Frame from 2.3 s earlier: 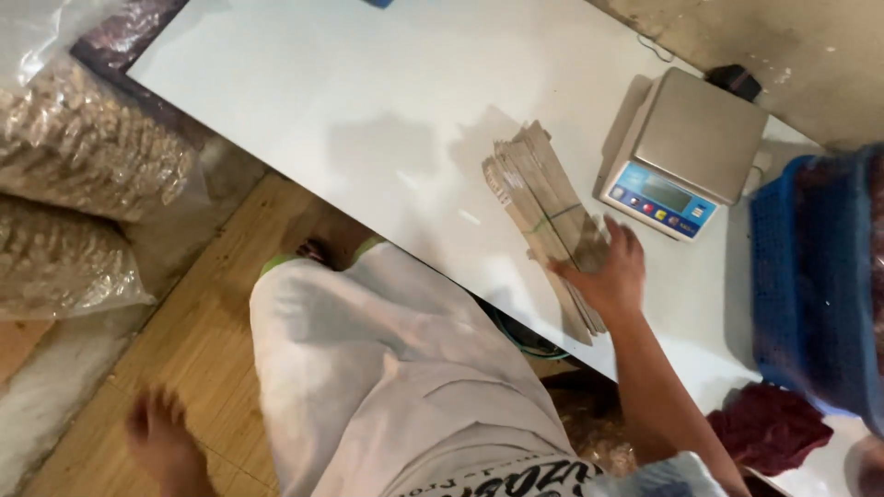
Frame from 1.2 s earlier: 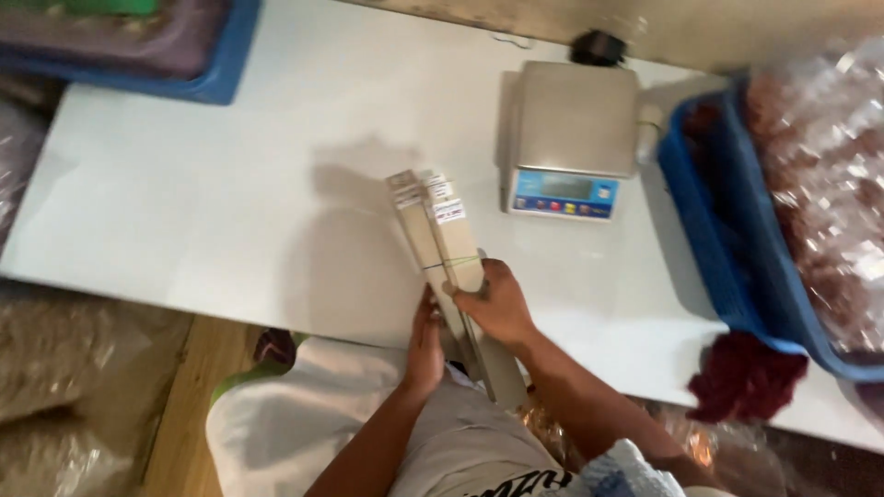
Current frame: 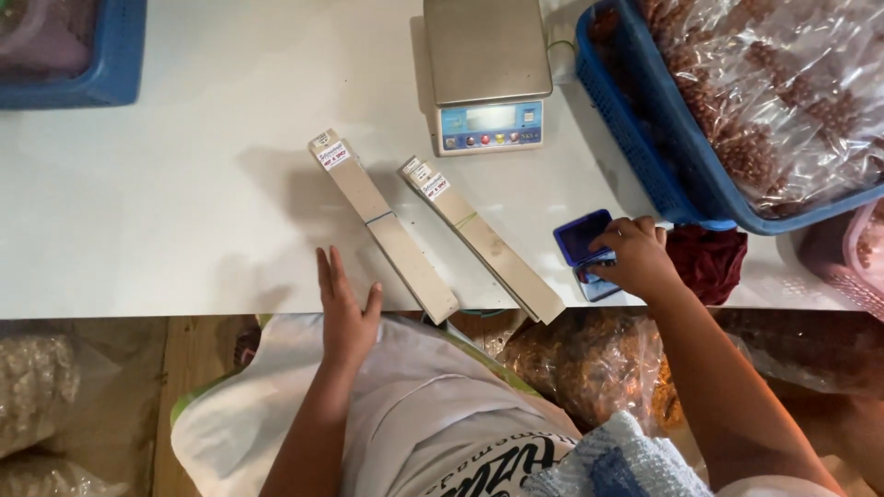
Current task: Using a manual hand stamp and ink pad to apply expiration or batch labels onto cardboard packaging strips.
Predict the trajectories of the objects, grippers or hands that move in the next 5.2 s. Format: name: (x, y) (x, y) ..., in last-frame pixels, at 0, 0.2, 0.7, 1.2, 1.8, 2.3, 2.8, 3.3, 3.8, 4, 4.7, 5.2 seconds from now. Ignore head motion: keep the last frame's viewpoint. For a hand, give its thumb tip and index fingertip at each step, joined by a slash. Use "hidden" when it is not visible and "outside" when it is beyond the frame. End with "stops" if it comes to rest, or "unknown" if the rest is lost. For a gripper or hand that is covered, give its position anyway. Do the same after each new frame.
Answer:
stack of labeled cardboard strips: (384, 226) (384, 226) (384, 226) (384, 226) (384, 226) (384, 226) (385, 224) (373, 229) (303, 276) (262, 297) (63, 369) (96, 391)
blue ink pad with open lid: (591, 254) (591, 254) (591, 254) (606, 249) (336, 278) (279, 244) (270, 260) stops
blue hand stamp: (597, 265) (596, 270) hidden hidden hidden (478, 190) (461, 204) stops
left hand: (377, 288)/(333, 249) (368, 288)/(322, 250) (357, 291)/(314, 261) (308, 297)/(269, 274) (290, 256)/(299, 244) (276, 245)/(235, 233) (390, 197)/(336, 204) (363, 245)/(342, 206) (280, 288)/(250, 216) (225, 268)/(239, 227) outside/(2, 352) outside/(41, 356)
right hand: (593, 271)/(595, 249) (598, 281)/(596, 261) (636, 275)/(650, 273) (635, 224)/(653, 217) (294, 219)/(288, 196) (487, 133)/(486, 149) (461, 168)/(473, 161) (359, 227)/(371, 196) (297, 286)/(281, 244) (263, 287)/(268, 237) (423, 292)/(422, 297) (484, 207)/(492, 166)

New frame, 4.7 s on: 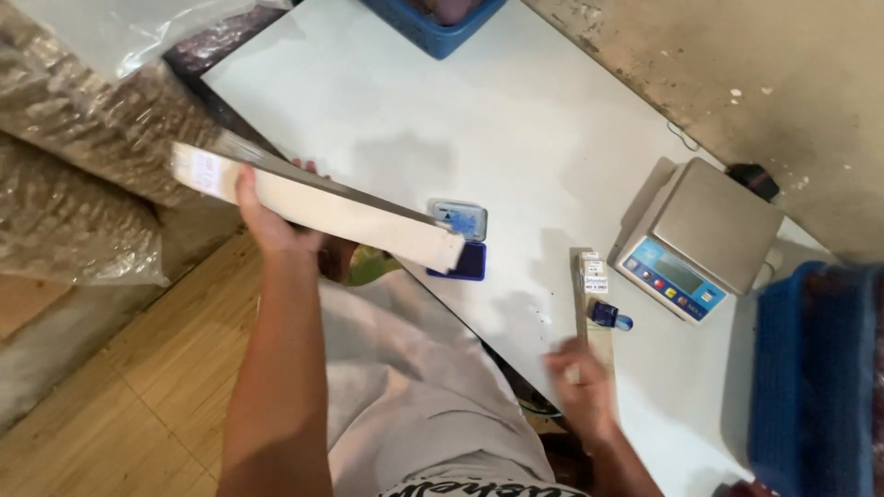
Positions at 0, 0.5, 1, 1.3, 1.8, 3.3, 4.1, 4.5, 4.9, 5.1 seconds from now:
stack of labeled cardboard strips: (318, 204) (317, 234) (356, 278) (405, 271) (491, 237) (526, 240) (463, 252) (490, 245) (486, 251) (465, 248)
blue ink pad with open lid: (457, 240) (457, 240) (462, 221) (531, 170) (546, 166) stops
left hand: (251, 167)/(291, 160) (279, 179)/(301, 181) (327, 207)/(354, 222) (385, 210)/(399, 216) (456, 212)/(413, 200) (528, 275)/(506, 217) (458, 220)/(458, 213) (443, 212)/(391, 205) (448, 253)/(427, 230) (457, 249)/(437, 227)
right hand: (561, 363)/(557, 366) (625, 336)/(659, 313) (461, 265)/(466, 218) (486, 225)/(504, 193) (487, 280)/(522, 240) (513, 301)/(624, 170) (490, 309)/(510, 254) (495, 287)/(525, 250) (484, 274)/(507, 247) (465, 266)/(471, 257)

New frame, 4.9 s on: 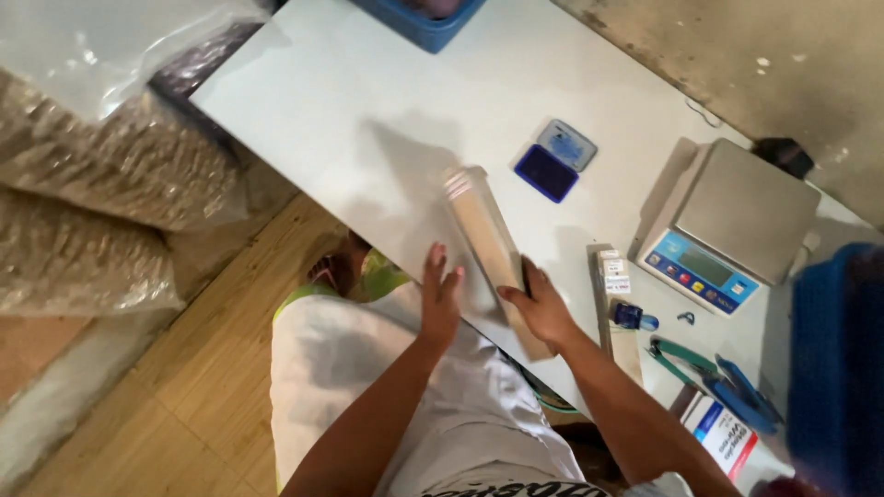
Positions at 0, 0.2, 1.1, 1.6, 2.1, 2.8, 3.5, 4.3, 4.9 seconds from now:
stack of labeled cardboard strips: (499, 262) (476, 263) (474, 246) (465, 252) (466, 249) (472, 252) (472, 252) (468, 252) (470, 245)
blue ink pad with open lid: (555, 160) (555, 160) (555, 160) (555, 160) (555, 160) (555, 160) (555, 160) (555, 160) (539, 201)
blue hand stamp: (634, 318) (634, 318) (634, 318) (634, 318) (636, 321) (634, 311) (628, 353) (602, 194) (547, 204)
left hand: (459, 270)/(435, 245) (468, 265)/(445, 240) (457, 216)/(435, 202) (456, 222)/(436, 205) (460, 216)/(438, 200) (468, 210)/(447, 191) (468, 211)/(447, 191) (461, 216)/(441, 198) (465, 216)/(444, 199)
right hand: (498, 289)/(520, 255) (477, 283)/(483, 268) (480, 213)/(479, 198) (535, 265)/(539, 231) (651, 338)/(652, 322) (629, 301)/(610, 318) (626, 315)/(603, 342) (589, 199)/(602, 185) (532, 203)/(550, 196)

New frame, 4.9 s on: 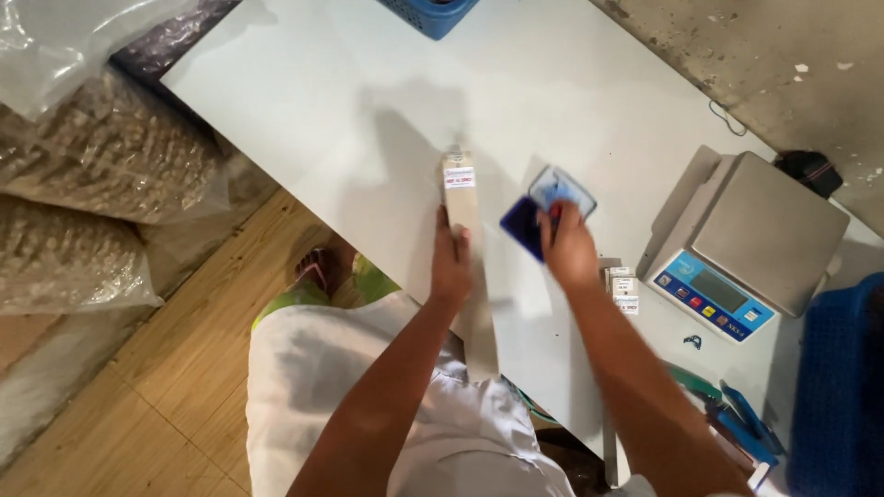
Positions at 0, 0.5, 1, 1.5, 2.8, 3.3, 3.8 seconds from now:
stack of labeled cardboard strips: (470, 262) (513, 282) (511, 284) (510, 296) (515, 302) stops
blue ink pad with open lid: (547, 213) (579, 236) (572, 231) stops
blue hand stamp: (555, 217) (584, 245) (560, 335) (546, 348) (566, 239) (560, 238) (569, 225)
left hand: (466, 230)/(443, 208) (512, 249)/(491, 222) (521, 282)/(491, 254) (504, 308)/(485, 279) (524, 287)/(484, 252) (536, 296)/(521, 248) (535, 301)/(535, 258)
right hand: (539, 215)/(558, 209) (565, 242)/(588, 235) (537, 312)/(538, 304) (519, 337)/(525, 331) (560, 236)/(571, 233) (557, 231)/(566, 226) (567, 225)/(572, 219)

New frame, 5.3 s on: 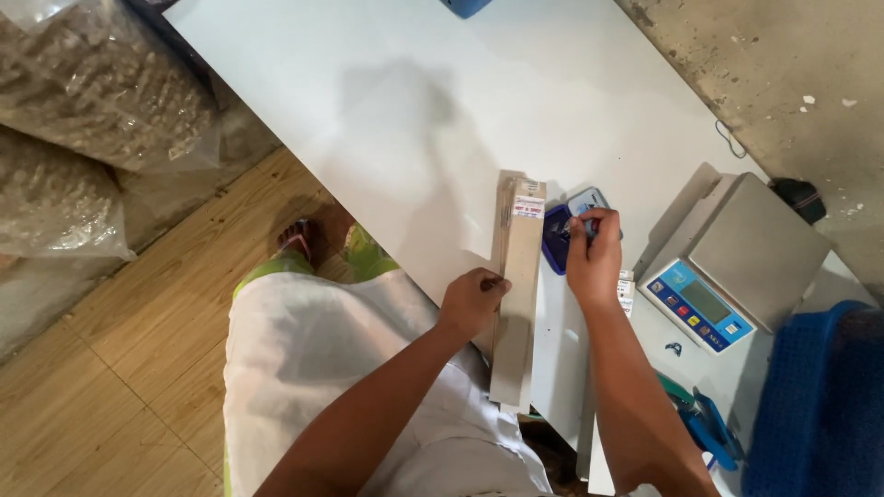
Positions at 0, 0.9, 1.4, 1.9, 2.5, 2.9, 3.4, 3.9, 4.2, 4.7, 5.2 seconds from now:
blue hand stamp: (577, 228) (562, 219) (586, 222) (565, 220) (579, 236) (565, 221) (587, 211) (569, 240) (573, 235) stops
labeled cardboard strip: (515, 293) (469, 279) (463, 267) (463, 267) hidden hidden hidden hidden hidden hidden hidden
labeled cardboard strip: hidden (523, 296) (525, 296) (489, 284) (463, 271) (463, 271) hidden hidden hidden hidden hidden
labeled cardboard strip: hidden hidden hidden (525, 296) (521, 296) (495, 285) (461, 268) hidden hidden hidden hidden
labeled cardboard strip: hidden hidden hidden hidden hidden (522, 296) (492, 284) hidden hidden hidden hidden
labeled cardboard strip: hidden hidden hidden hidden hidden hidden (522, 296) (475, 271) (464, 276) (464, 276) hidden
labeled cardboard strip: hidden hidden hidden hidden hidden hidden hidden (521, 296) (524, 297) (516, 291) (465, 276)
left hand: (507, 281)/(499, 284) (465, 272)/(461, 278) (527, 292)/(503, 286) (484, 267)/(480, 276) (525, 285)/(501, 284) (491, 271)/(485, 277) (489, 272)/(480, 279) (473, 265)/(460, 255) (526, 286)/(503, 285) (508, 278)/(496, 281) (508, 282)/(498, 282)
right hand: (576, 219)/(584, 220) (557, 215)/(565, 213) (584, 218)/(590, 215) (559, 213)/(569, 210) (576, 228)/(580, 226) (565, 212)/(574, 210) (584, 209)/(584, 204) (561, 233)/(570, 234) (573, 227)/(581, 228) (568, 226)/(574, 226) (568, 224)/(576, 224)

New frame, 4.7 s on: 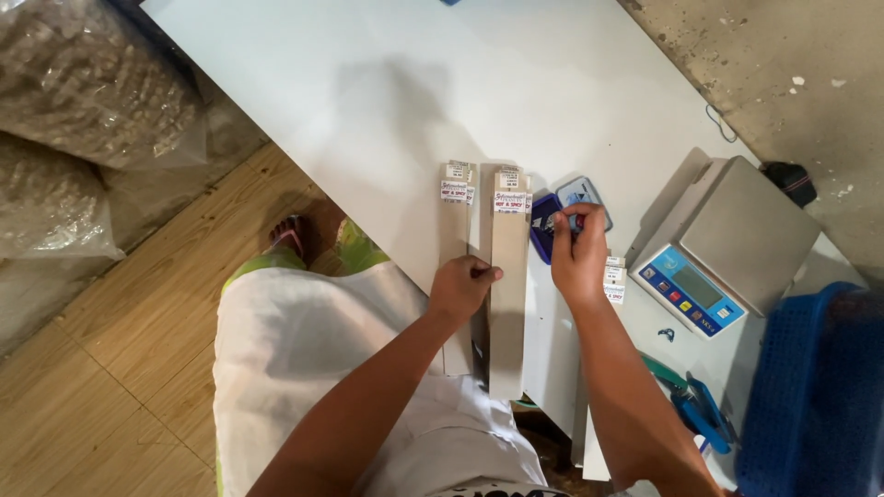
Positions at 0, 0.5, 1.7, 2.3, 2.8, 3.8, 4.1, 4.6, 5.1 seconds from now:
blue hand stamp: (561, 222) (563, 219) (562, 227) (548, 208) (566, 225) (563, 228) (549, 205) (570, 204) (543, 211)
labeled cardboard strip: (507, 282) (456, 268) hidden hidden hidden hidden hidden hidden hidden
labeled cardboard strip: hidden hidden (504, 285) (457, 272) hidden hidden hidden hidden hidden
labeled cardboard strip: hidden hidden hidden hidden hidden (507, 284) (480, 278) (458, 266) hidden
labeled cardboard strip: hidden hidden hidden hidden hidden hidden (512, 284) (512, 281) (472, 282)
left hand: (498, 269)/(487, 272) (499, 273)/(489, 273) (499, 268)/(485, 269) (488, 264)/(470, 251) (487, 268)/(480, 275) (506, 270)/(487, 273) (476, 265)/(469, 270) (510, 275)/(486, 277) (464, 266)/(457, 270)
right hand: (557, 215)/(564, 215) (558, 213)/(565, 212) (555, 217)/(563, 216) (548, 207)/(549, 200) (556, 215)/(564, 215) (555, 220)/(563, 220) (545, 201)/(554, 197) (569, 200)/(575, 196) (538, 207)/(547, 204)

